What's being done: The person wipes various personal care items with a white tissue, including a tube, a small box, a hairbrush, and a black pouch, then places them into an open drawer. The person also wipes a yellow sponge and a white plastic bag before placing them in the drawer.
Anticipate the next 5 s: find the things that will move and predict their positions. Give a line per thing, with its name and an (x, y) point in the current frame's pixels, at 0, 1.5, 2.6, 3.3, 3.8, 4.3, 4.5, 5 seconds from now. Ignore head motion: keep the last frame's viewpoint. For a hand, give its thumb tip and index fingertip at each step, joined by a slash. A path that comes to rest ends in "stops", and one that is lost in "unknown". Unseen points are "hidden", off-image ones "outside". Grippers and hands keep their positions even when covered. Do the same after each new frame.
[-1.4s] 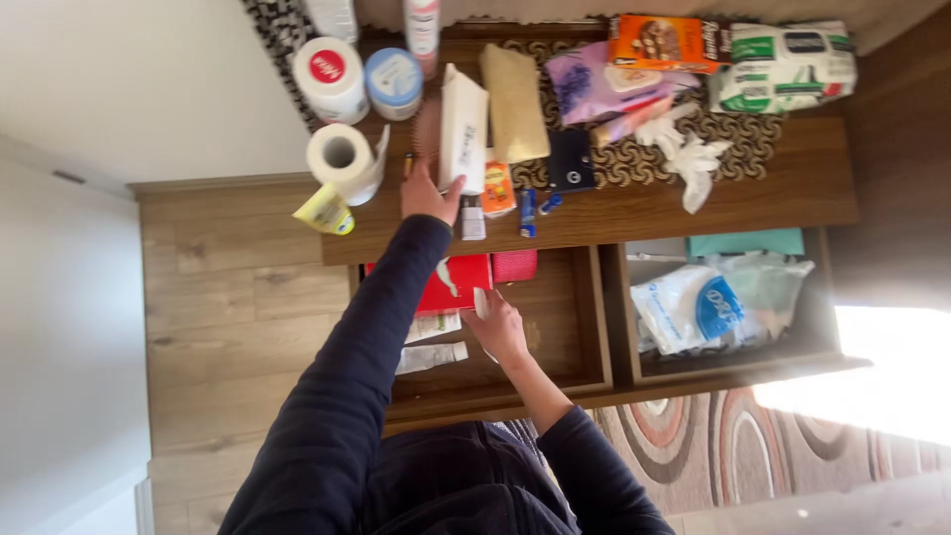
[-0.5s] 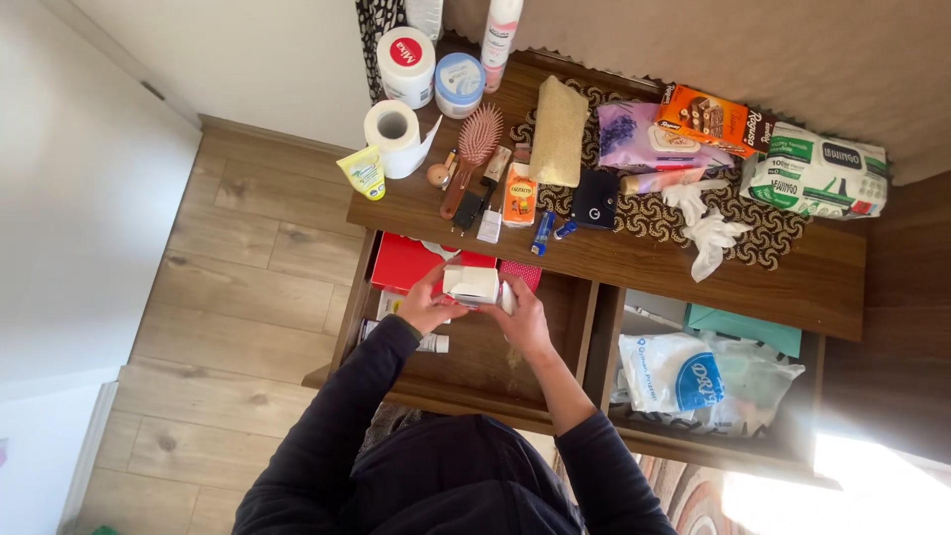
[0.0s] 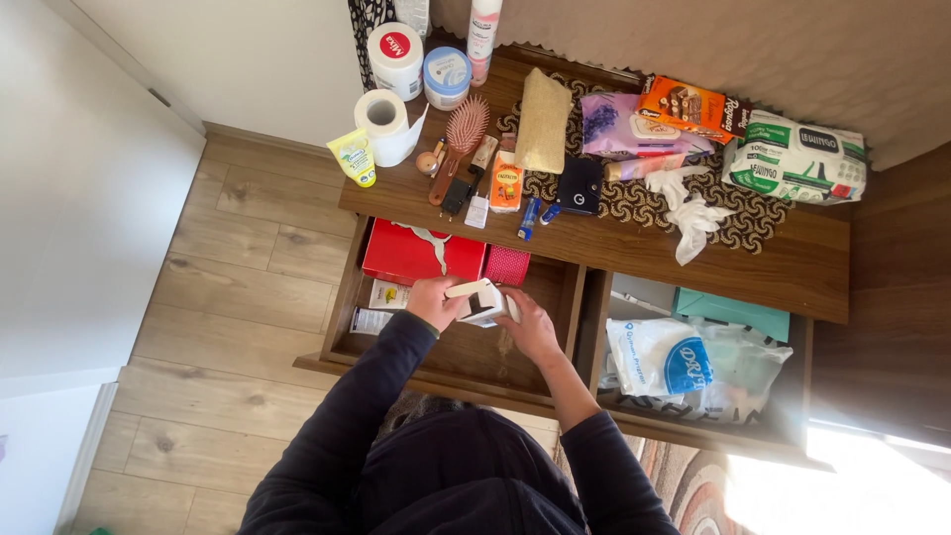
long white box: (480, 302) (487, 302) (483, 328) (484, 304) (460, 311) (441, 324) (454, 328) (527, 324)
white wiping tissue: (513, 309) hidden hidden hidden hidden (510, 364) (514, 371) (536, 400)
left hand: (469, 291)/(469, 287) (491, 298)/(489, 264) (487, 304)/(480, 288) (473, 302)/(466, 291) (468, 309)/(456, 307) (415, 309)/(398, 296) (430, 312)/(410, 298) (525, 298)/(511, 268)
right hand: (495, 323)/(499, 290) (471, 328)/(502, 289) (467, 341)/(499, 321) (476, 336)/(502, 298) (456, 343)/(474, 299) (485, 326)/(494, 318) (482, 333)/(489, 335) (524, 362)/(527, 367)

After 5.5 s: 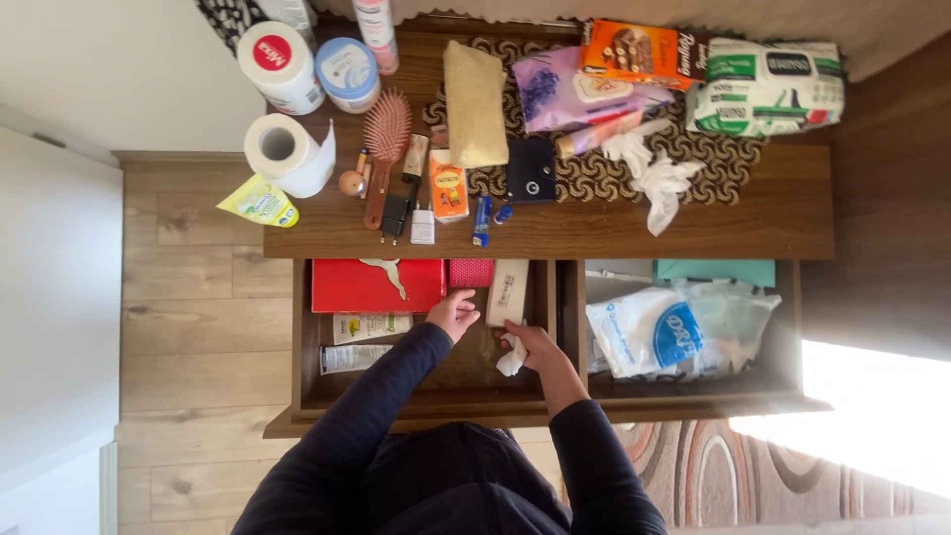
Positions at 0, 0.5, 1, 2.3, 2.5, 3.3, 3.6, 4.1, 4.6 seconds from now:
white wiping tissue: (511, 357) (494, 340) (490, 332) (464, 346) (460, 316) (468, 362) (467, 370) stops
dark blue lip balm: (502, 214) (502, 214) (502, 214) (436, 302) (424, 306) (435, 330) (442, 336) (425, 326) (400, 327)
left hand: (479, 314)/(474, 291) (462, 313)/(460, 296) (498, 318)/(496, 305) (438, 276)/(429, 268) (414, 276)/(410, 274) (463, 323)/(455, 306) (469, 326)/(467, 310) (454, 310)/(446, 296) (380, 274)/(389, 273)
right hand: (500, 319)/(501, 329) (500, 309)/(503, 317) (497, 289)/(499, 288) (448, 312)/(452, 312) (449, 314)/(447, 302) (469, 316)/(460, 318) (469, 306)/(463, 337) (465, 312)/(456, 334) (442, 334)/(446, 325)

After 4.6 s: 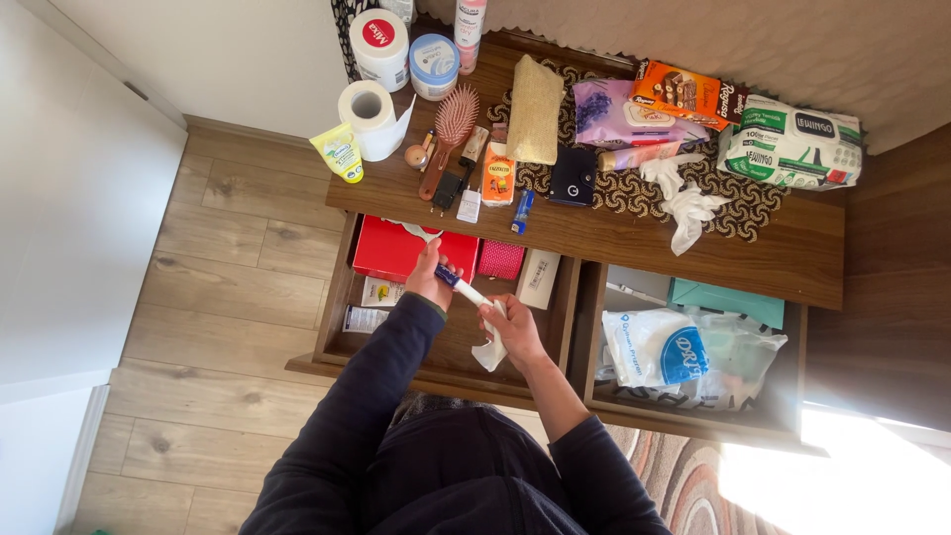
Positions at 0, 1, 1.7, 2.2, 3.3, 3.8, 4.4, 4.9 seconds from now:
white wiping tissue: (490, 346) (463, 349) (459, 367) (461, 349) (495, 266) (503, 285) (532, 292) (524, 281)
dark blue lip balm: (453, 281) (427, 299) (382, 350) (371, 349) stops
white charger plug: (468, 207) (468, 207) (468, 207) (468, 207) (477, 285) (495, 295) (516, 308) (469, 308)
left hand: (432, 243)/(439, 245) (439, 302)/(442, 284) (387, 350)/(383, 345) (428, 297)/(429, 292) (485, 295)/(479, 268) (498, 259)/(499, 258) (515, 274)/(522, 285) (519, 283)/(513, 304)
right hand: (480, 307)/(483, 302) (440, 307)/(446, 302) (422, 347)/(427, 338) (433, 320)/(437, 312) (482, 264)/(482, 265) (507, 266)/(499, 287) (561, 276)/(559, 274) (512, 301)/(513, 303)

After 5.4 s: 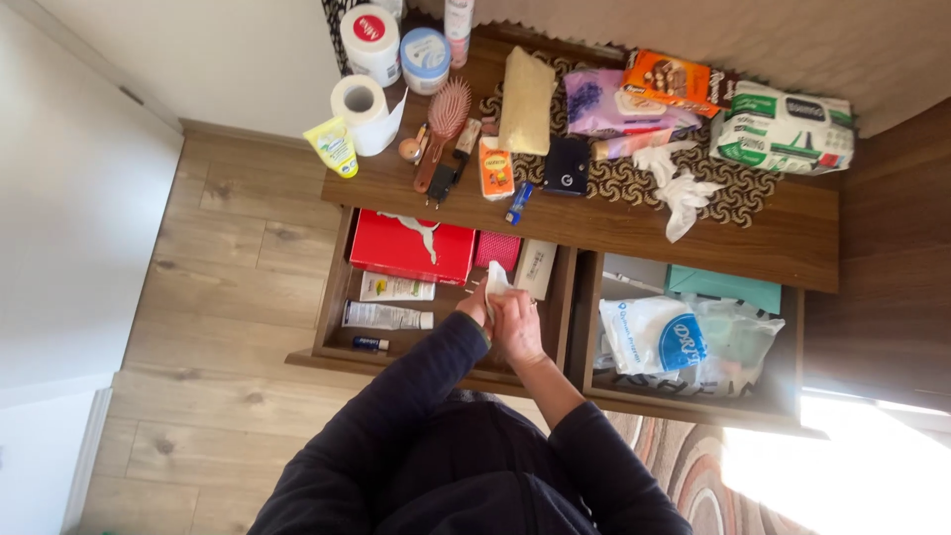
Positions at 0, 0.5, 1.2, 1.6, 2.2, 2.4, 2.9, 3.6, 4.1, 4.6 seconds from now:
white wiping tissue: (495, 282) (460, 312) (424, 315) (454, 281) (497, 263) (491, 265) (515, 274) (543, 284) (553, 271) (527, 284)
white charger plug: (428, 299) (392, 300) hidden hidden (367, 316) stops
black charger plug: (440, 183) (440, 183) (440, 183) (446, 180) (475, 265) (475, 271) (496, 284) (520, 295) (509, 280) (514, 312)
left hand: (487, 279)/(495, 294) (407, 313)/(394, 303) (386, 309)/(386, 311) (458, 201)/(437, 175) (490, 284)/(473, 262) (495, 286)/(484, 273) (510, 295)/(502, 268) (529, 305)/(516, 278) (521, 288)/(512, 272) (524, 306)/(522, 298)
right hand: (492, 303)/(493, 301) (465, 309)/(467, 310) (421, 310)/(417, 308) (464, 276)/(460, 270) (513, 247)/(500, 252) (469, 259)/(482, 257) (520, 249)/(515, 265) (551, 249)/(550, 275) (584, 252)/(564, 257) (533, 257)/(518, 285)

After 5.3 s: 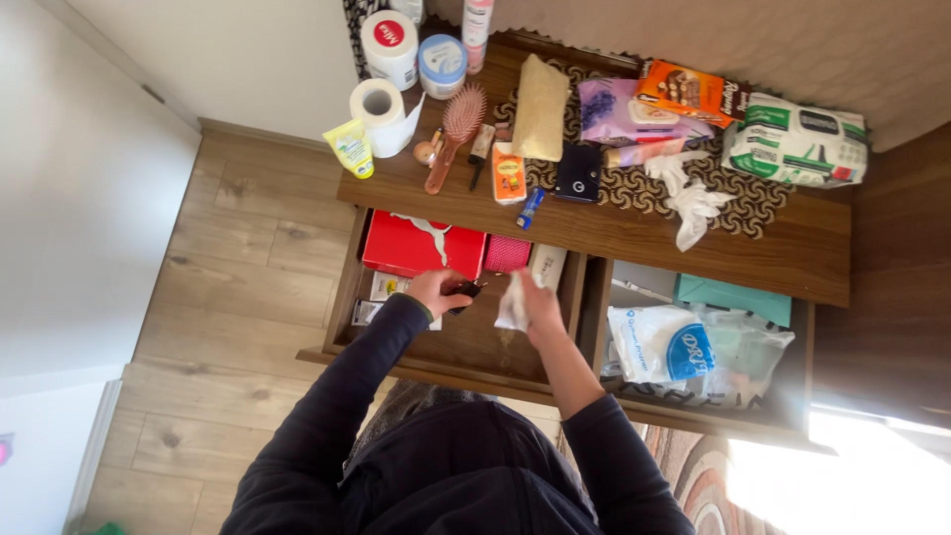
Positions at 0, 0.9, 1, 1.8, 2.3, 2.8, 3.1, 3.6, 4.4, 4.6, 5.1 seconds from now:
white wiping tissue: (513, 305) (424, 343) (426, 339) (505, 309) (513, 291) (507, 316) (511, 327) (515, 325) (468, 324) (452, 340) (428, 366)
black charger plug: (462, 291) hidden hidden hidden hidden hidden hidden (365, 327) hidden hidden hidden
orange pocket tissue pack: (508, 174) (508, 174) (508, 174) (508, 169) (500, 185) (484, 269) (489, 287) (494, 285) (425, 298) (396, 312) (387, 340)
left hand: (474, 301)/(467, 282) (384, 338)/(386, 335) (381, 327)/(384, 330) (517, 203)/(493, 177) (498, 232)/(477, 190) (480, 230)/(472, 218) (492, 246)/(484, 247) (490, 277)/(490, 274) (430, 318)/(427, 295) (404, 325)/(410, 285) (395, 338)/(402, 334)
right hand: (520, 273)/(523, 294) (407, 333)/(407, 322) (408, 328)/(407, 318) (498, 290)/(498, 280) (509, 264)/(508, 264) (485, 279)/(482, 283) (485, 290)/(487, 299) (498, 285)/(494, 279) (446, 291)/(448, 301) (431, 313)/(435, 320) (406, 343)/(411, 343)

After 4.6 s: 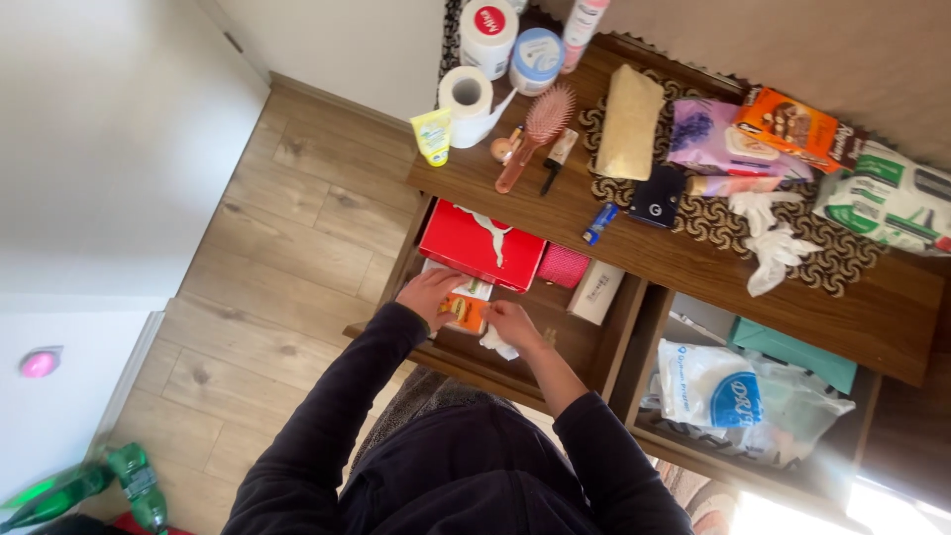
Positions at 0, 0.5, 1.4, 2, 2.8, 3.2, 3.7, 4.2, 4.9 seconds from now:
white wiping tissue: (498, 342) (465, 360) (558, 327) (601, 320) (585, 308) (556, 312) (520, 317) (500, 305) (538, 305)
orange pocket tissue pack: (462, 312) (437, 332) (443, 317) (443, 317) (443, 317) (443, 317) (443, 317) (443, 317) hidden
small bright blue tube: (600, 223) (600, 223) (600, 223) (587, 258) (599, 291) (574, 295) (462, 284) (446, 299) hidden
left hand: (453, 318)/(467, 279) (434, 325)/(441, 322) (572, 247)/(568, 230) (577, 274)/(566, 272) (576, 316)/(577, 302) (551, 321)/(552, 303) (441, 285)/(454, 279) (431, 288)/(437, 287) (551, 197)/(533, 183)
right hand: (482, 311)/(483, 318) (447, 334)/(451, 333) (561, 295)/(564, 288) (625, 302)/(610, 296) (595, 291)/(578, 294) (559, 293)/(562, 316) (514, 299)/(527, 308) (484, 301)/(496, 308) (542, 288)/(547, 291)

